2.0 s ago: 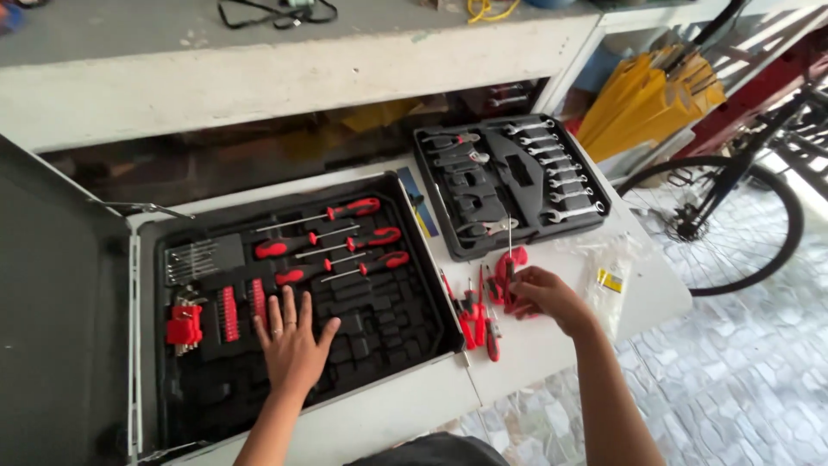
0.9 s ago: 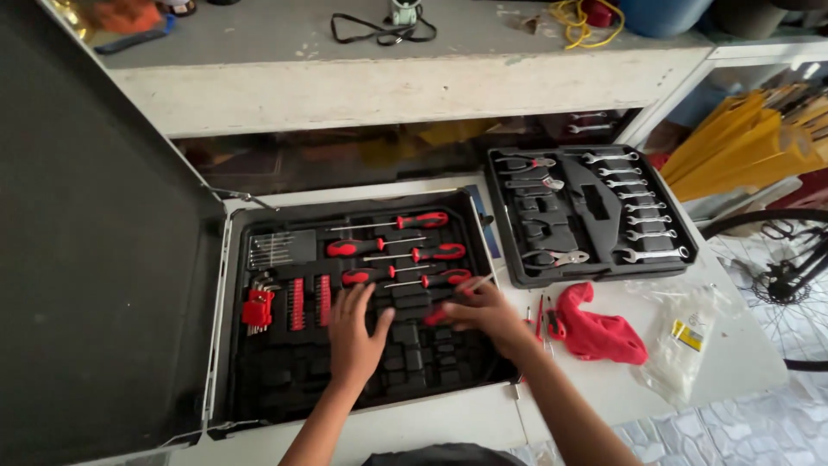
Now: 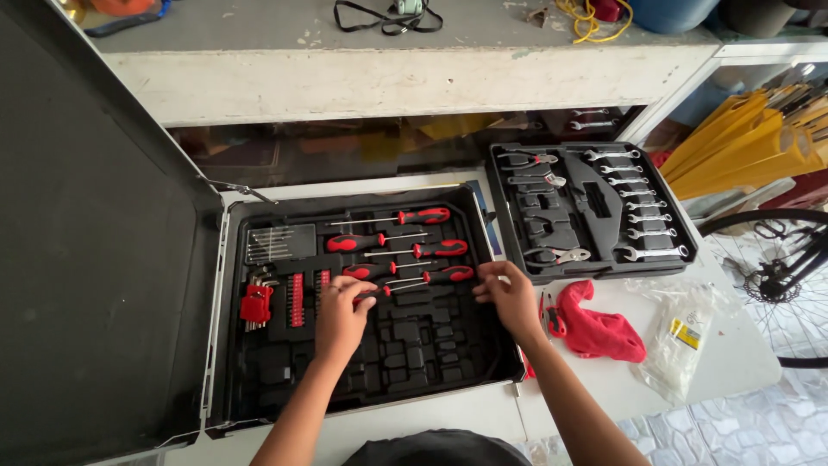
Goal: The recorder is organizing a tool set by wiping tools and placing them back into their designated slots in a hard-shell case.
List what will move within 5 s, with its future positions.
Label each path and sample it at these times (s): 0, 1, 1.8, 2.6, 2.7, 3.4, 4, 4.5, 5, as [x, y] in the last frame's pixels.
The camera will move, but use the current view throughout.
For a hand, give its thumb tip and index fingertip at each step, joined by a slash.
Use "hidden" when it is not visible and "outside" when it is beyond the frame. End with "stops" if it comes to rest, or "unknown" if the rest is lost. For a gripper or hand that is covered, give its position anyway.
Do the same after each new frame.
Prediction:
small red-and-black screwdriver: [545, 356] [545, 356] [545, 356] [545, 356] [545, 356] [545, 356] [545, 356] [563, 369] [455, 316]
left hand: [374, 301]/[373, 287] [379, 306]/[379, 292] [401, 314]/[391, 287] [416, 325]/[394, 291] [420, 323]/[396, 284] [424, 316]/[404, 279] [414, 317]/[405, 286] [396, 322]/[379, 288] [414, 296]/[423, 290]
right hand: [486, 276]/[481, 271] [449, 316]/[429, 290] [435, 321]/[422, 289] [433, 323]/[426, 292] [431, 321]/[425, 290] [456, 297]/[451, 270] [552, 387]/[567, 394] [564, 371]/[566, 381] [486, 332]/[475, 319]

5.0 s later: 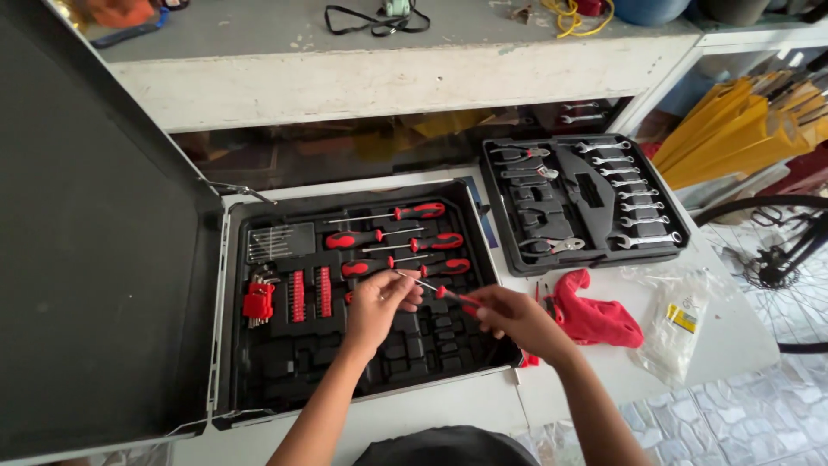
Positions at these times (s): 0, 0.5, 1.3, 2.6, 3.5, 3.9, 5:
small red-and-black screwdriver: [446, 294] [427, 282] [433, 278] [442, 281] [447, 287] stops
all-red insulated screwdriver: [534, 324] [534, 324] [534, 324] [534, 324] [533, 323] [553, 321] [447, 303]
left hand: [408, 279]/[417, 274] [386, 296]/[383, 289] [408, 311]/[404, 289] [424, 315]/[406, 284] [422, 323]/[397, 283] [404, 306]/[396, 282] [403, 314]/[399, 309]
right hand: [480, 312]/[469, 301] [454, 286]/[451, 271] [448, 298]/[443, 280] [430, 312]/[437, 278] [527, 347]/[545, 336] [549, 339]/[556, 332] [480, 303]/[469, 292]

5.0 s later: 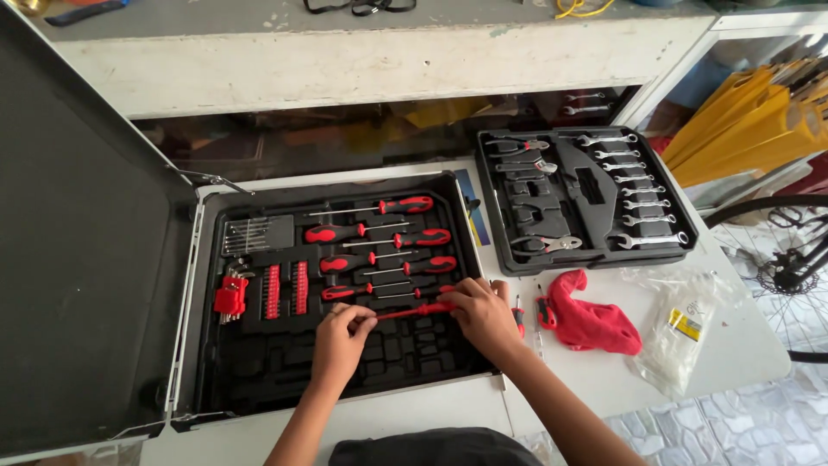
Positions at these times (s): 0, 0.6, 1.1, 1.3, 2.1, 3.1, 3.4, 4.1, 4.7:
all-red insulated screwdriver: [422, 309] [420, 311] [420, 314] [419, 315] [399, 289] [403, 319] [406, 324] [357, 316] [360, 315]
left hand: [374, 320]/[370, 315] [373, 321]/[369, 315] [365, 321]/[365, 313] [364, 323]/[362, 314] [369, 304]/[378, 294] [408, 326]/[395, 322] [404, 328]/[390, 321] [331, 327]/[326, 311] [320, 327]/[330, 312]
right hand: [454, 310]/[442, 299] [451, 314]/[442, 303] [451, 314]/[446, 297] [450, 321]/[444, 302] [416, 284]/[411, 290] [424, 292]/[395, 264] [415, 285]/[408, 281] [411, 314]/[400, 307] [432, 310]/[424, 294]

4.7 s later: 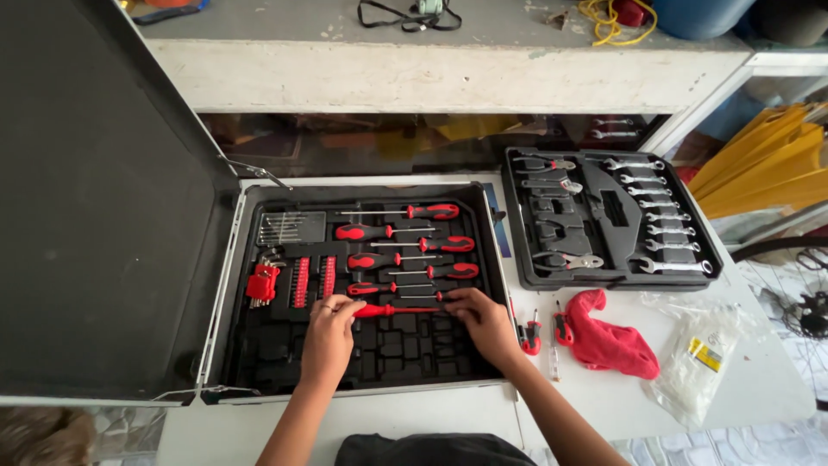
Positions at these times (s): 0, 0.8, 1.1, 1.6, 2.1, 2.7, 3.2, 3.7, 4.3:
all-red insulated screwdriver: [391, 311] [415, 320] [418, 323] [421, 333] [421, 333] [423, 275] [439, 290] [444, 313] [443, 316]
left hand: [351, 318]/[362, 305] [382, 332]/[390, 316] [385, 336]/[389, 317] [390, 345]/[393, 328] [387, 344]/[391, 326] [391, 306]/[391, 299] [429, 309]/[425, 286] [403, 314]/[398, 307] [405, 317]/[401, 311]
right hand: [459, 312]/[452, 296] [475, 322]/[460, 314] [475, 321]/[468, 317] [477, 330]/[474, 328] [477, 329]/[473, 326] [511, 256]/[502, 249] [454, 301]/[451, 288] [466, 313]/[458, 305] [473, 323]/[464, 309]

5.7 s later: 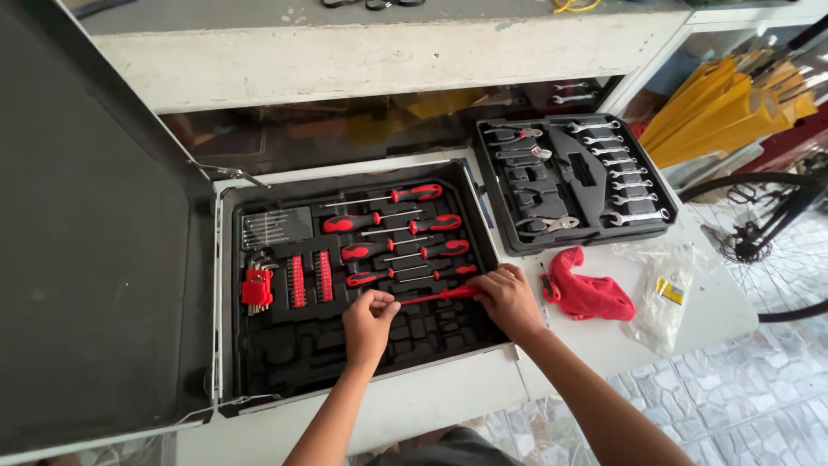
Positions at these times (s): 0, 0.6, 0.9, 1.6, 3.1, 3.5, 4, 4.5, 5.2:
all-red insulated screwdriver: [442, 295] [447, 294] [454, 289] [445, 278] [349, 265] [337, 301] [378, 298] [366, 299] [377, 302]
stubby red-and-black screwdriver: [535, 290] [535, 290] [535, 290] [535, 290] [535, 290] [535, 290] [535, 290] [538, 289] [502, 270]
left hand: [397, 302]/[391, 300] [398, 300]/[390, 294] [387, 289]/[387, 287] [391, 289]/[391, 293] [358, 277]/[357, 270] [347, 307]/[334, 292] [388, 302]/[379, 294] [373, 300]/[368, 293] [390, 283]/[392, 292]
right hand: [477, 296]/[473, 283] [481, 295]/[473, 280] [496, 279]/[484, 265] [472, 291]/[469, 273] [530, 264]/[520, 263] [561, 263]/[553, 258] [579, 306]/[571, 302] [521, 309]/[539, 292] [505, 287]/[494, 278]

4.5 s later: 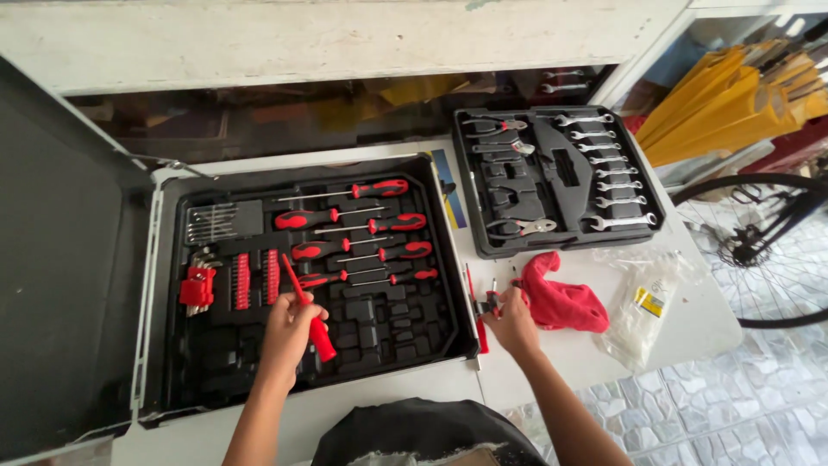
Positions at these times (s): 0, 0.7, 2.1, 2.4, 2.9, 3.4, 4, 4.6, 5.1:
all-red insulated screwdriver: [307, 306] [313, 312] [267, 293] stops
stubby red-and-black screwdriver: [494, 302] [432, 294] [456, 294] [446, 288] [384, 336] [385, 355] [396, 351] [411, 341] [407, 307]
left hand: [315, 307]/[311, 298] [329, 291]/[334, 300] [383, 336]/[370, 298] [378, 352]/[373, 312] [339, 304]/[347, 296] [340, 308]/[343, 298] stops
right hand: [485, 315]/[505, 298] [454, 301]/[446, 289] [461, 288]/[457, 288] [455, 292]/[454, 274] [402, 335]/[399, 314] [412, 359]/[405, 334] [426, 355]/[418, 334] [434, 342]/[425, 326] [425, 308]/[418, 291]

